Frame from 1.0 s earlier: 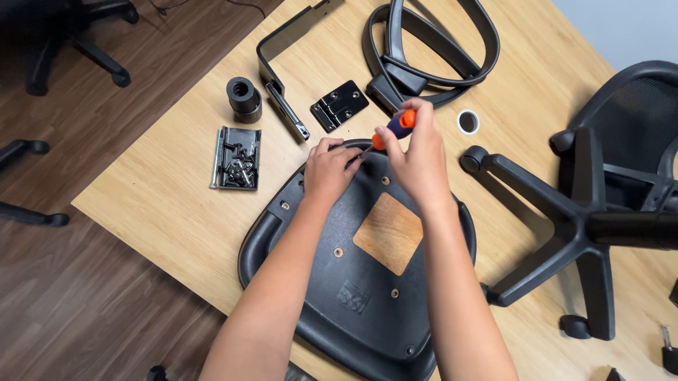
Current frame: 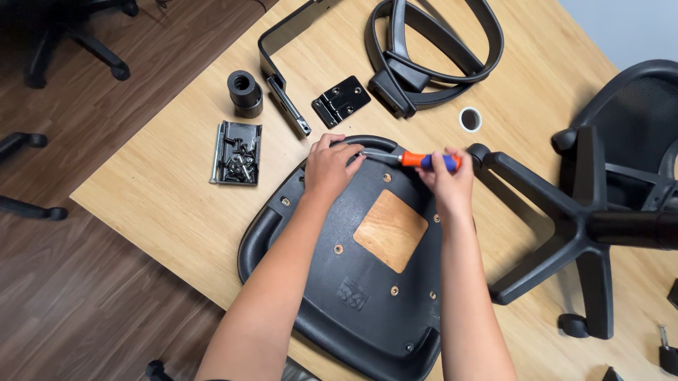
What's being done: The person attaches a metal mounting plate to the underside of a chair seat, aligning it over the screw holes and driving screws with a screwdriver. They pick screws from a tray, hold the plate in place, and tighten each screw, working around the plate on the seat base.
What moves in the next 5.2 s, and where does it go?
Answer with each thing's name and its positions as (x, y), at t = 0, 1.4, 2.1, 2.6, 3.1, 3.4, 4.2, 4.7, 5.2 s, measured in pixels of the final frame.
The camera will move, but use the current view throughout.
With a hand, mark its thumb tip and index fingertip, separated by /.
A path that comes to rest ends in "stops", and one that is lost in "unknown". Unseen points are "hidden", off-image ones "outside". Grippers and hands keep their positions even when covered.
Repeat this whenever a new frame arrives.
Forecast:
orange and blue screwdriver: (420, 160) (426, 188) (417, 183) (369, 200) (288, 251) (266, 265) (253, 277) (248, 280) (241, 286)
left hand: (363, 158)/(360, 148) (296, 158)/(298, 152) (249, 178)/(243, 167) (280, 253)/(274, 233) (271, 257)/(260, 240) (271, 257)/(268, 245) (277, 256)/(274, 248) stops
right hand: (437, 152)/(446, 149) (458, 192)/(441, 189) (448, 186)/(433, 183) (394, 189)/(387, 196) (281, 247)/(299, 232) (255, 263)/(276, 245) (238, 285)/(252, 259) (240, 285)/(248, 263) (235, 293)/(236, 264)

